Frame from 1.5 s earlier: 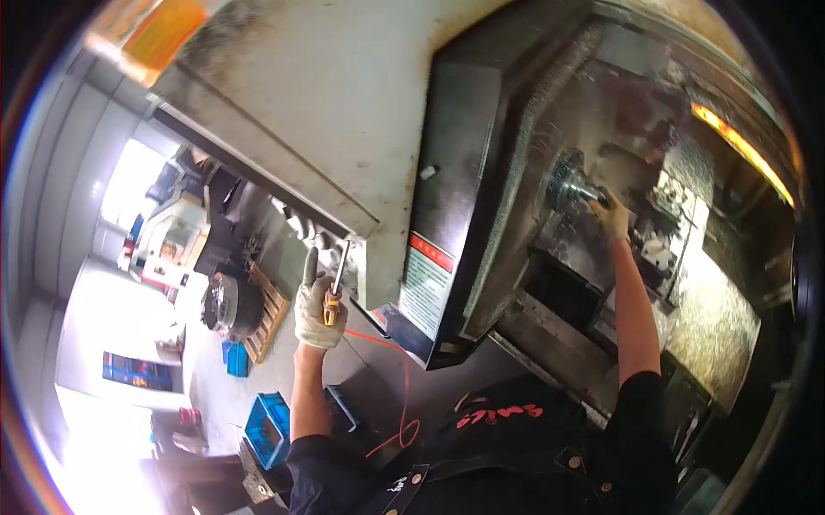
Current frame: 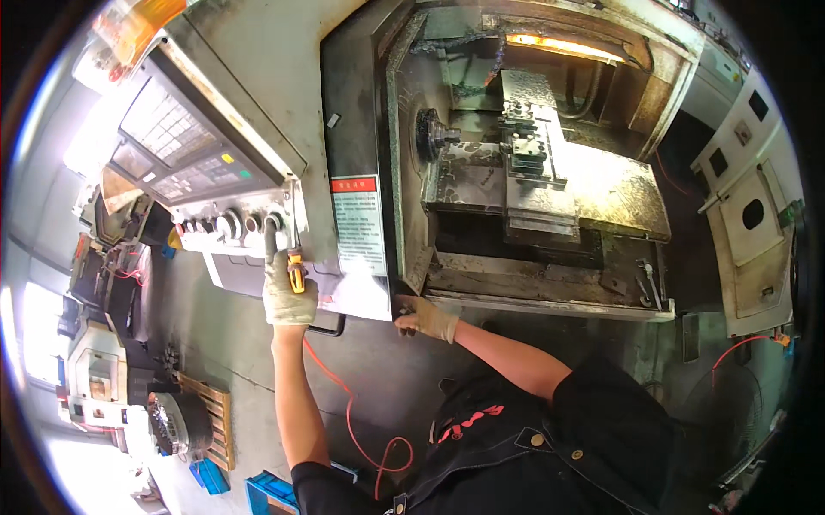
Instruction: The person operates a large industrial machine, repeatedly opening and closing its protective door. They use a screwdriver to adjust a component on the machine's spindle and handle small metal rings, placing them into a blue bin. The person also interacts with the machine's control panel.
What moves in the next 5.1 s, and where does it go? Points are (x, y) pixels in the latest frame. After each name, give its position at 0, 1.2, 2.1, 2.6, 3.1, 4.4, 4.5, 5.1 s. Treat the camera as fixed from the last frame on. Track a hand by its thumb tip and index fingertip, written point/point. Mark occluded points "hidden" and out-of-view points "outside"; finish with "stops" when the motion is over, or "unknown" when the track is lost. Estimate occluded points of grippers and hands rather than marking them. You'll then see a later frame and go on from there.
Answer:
orange-handled screwdriver: (295, 257) (418, 458) (429, 492) (447, 499) (467, 505) (509, 491) (511, 492) (546, 455)
sliding machine door with clean warning label and orange sticker: (355, 174) (513, 207) (554, 159) hidden hidden hidden hidden hidden
left hand: (300, 282)/(292, 253) (436, 469)/(421, 465) (443, 499)/(437, 504) (460, 501)/(463, 508) (461, 497)/(474, 504) (499, 486)/(511, 492) (502, 486)/(513, 491) (536, 450)/(545, 453)
right hand: (397, 324)/(391, 303) (619, 322)/(611, 327) (430, 349)/(431, 352) outside outside outside outside outside

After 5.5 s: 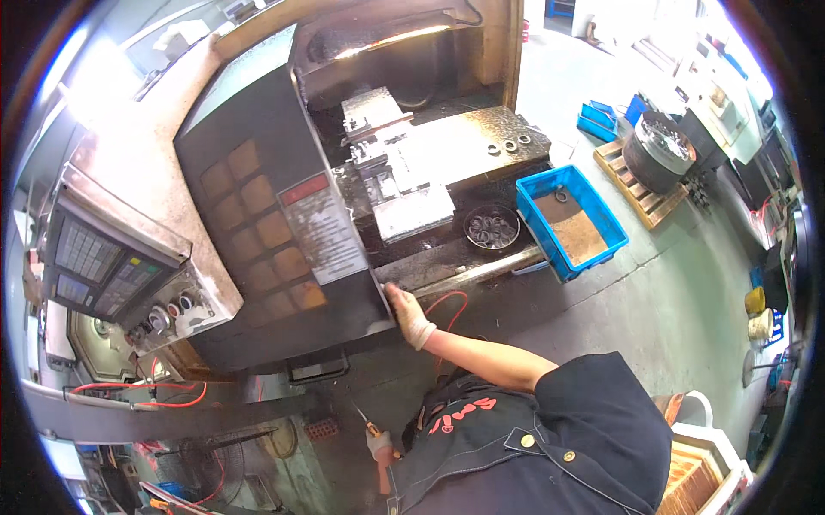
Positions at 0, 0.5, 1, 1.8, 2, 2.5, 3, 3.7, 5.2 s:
orange-handled screwdriver: (369, 426) (383, 354) (350, 218) (326, 231) (326, 230) (321, 221) (328, 226) (323, 211) (322, 210)
sliding machine door with grimy warning label: (264, 212) (208, 165) stops
small metal ring: (385, 286) (373, 282) (422, 237) (346, 176) hidden hidden hidden hidden hidden
left hand: (386, 432)/(368, 425) (393, 368)/(384, 356) (358, 234)/(354, 232) (336, 244)/(327, 238) (339, 244)/(330, 239) (330, 235)/(323, 235) (339, 240)/(329, 237) (332, 227)/(324, 226) (327, 223)/(318, 222)
right hand: (388, 286)/(375, 294) (382, 282)/(371, 293) (433, 250)/(425, 263) (338, 199)/(336, 204) (317, 182)/(321, 179) (312, 186)/(318, 175) (315, 172)/(315, 173) (319, 182)/(316, 186) (319, 180)/(320, 180)

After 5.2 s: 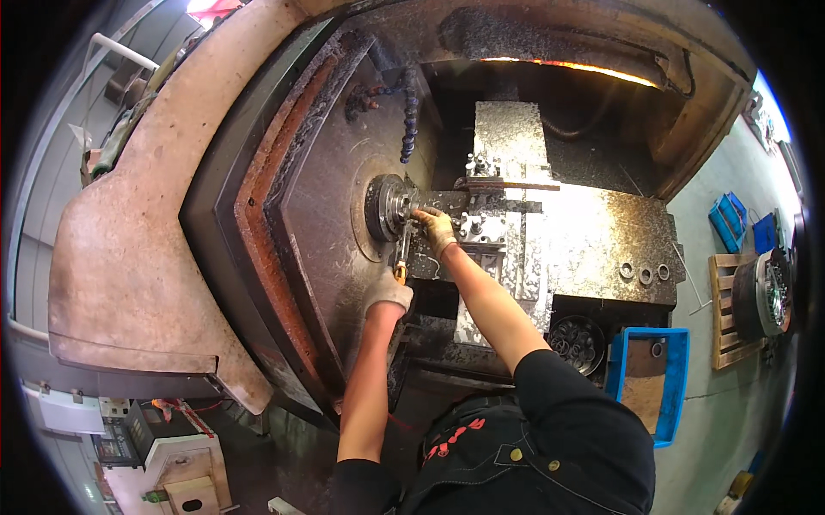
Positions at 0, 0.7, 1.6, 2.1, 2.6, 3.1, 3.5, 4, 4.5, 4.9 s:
orange-handled screwdriver: (401, 265) (403, 361) (239, 410) (237, 407) (246, 390) (242, 387) (325, 446) (438, 470) (511, 484) (520, 513)
sliding machine door with grimy warning label: (226, 264) (226, 264) (226, 264) (226, 264) (226, 264) (256, 357) (275, 391) (370, 489) outside outside
small metal ring: hidden (411, 204) (403, 208) (403, 208) (381, 233) (381, 233) hidden hidden hidden hidden
small metal ring: hidden hidden hidden hidden hidden hidden hidden hidden (582, 512) outside
left hand: (400, 288)/(392, 276) (411, 381)/(403, 365) (250, 414)/(218, 385) (243, 412)/(227, 390) (252, 399)/(242, 389) (251, 403)/(226, 373) (350, 456)/(334, 441) (437, 481)/(438, 474) (500, 489)/(512, 489) (503, 512)/(517, 510)
right hand: (412, 212)/(413, 209) (408, 210)/(413, 201) (413, 207)/(417, 199) (412, 208)/(415, 201) (373, 390)/(369, 378) (355, 425)/(363, 401) (392, 434)/(390, 413) (495, 460)/(501, 439) (594, 493)/(590, 487) outside

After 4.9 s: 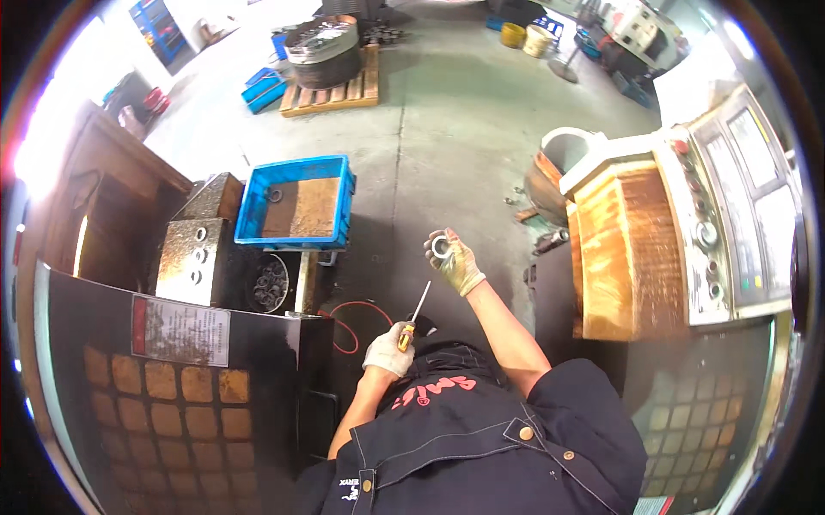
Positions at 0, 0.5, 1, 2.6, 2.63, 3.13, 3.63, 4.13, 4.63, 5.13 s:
orange-handled screwdriver: (411, 323) (467, 360) (493, 414) (542, 386) (541, 375) (485, 311) (485, 329) (468, 307) (479, 332) (457, 323)
sliding machine door with clean warning label and orange sticker: (690, 418) (690, 418) (690, 418) (684, 435) (686, 429) (694, 386) (690, 327) (689, 313) stops
small metal ring: (441, 247) (524, 320) (536, 416) (578, 511) (580, 508) (608, 465) (620, 403) (621, 387) stops
left hand: (409, 345)/(408, 327) (453, 377)/(461, 360) (478, 421)/(491, 411) (532, 383)/(540, 383) (533, 374)/(540, 374) (478, 317)/(485, 317) (473, 334)/(482, 335) (459, 312)/(466, 310) (468, 337)/(474, 332) (446, 332)/(452, 325)
right hand: (450, 230)/(435, 237) (520, 325)/(528, 312) (541, 408)/(534, 406) (579, 510)/(582, 502) (581, 508)/(585, 499) (606, 464)/(606, 455) (618, 401)/(616, 392) (620, 386)/(617, 376) stops

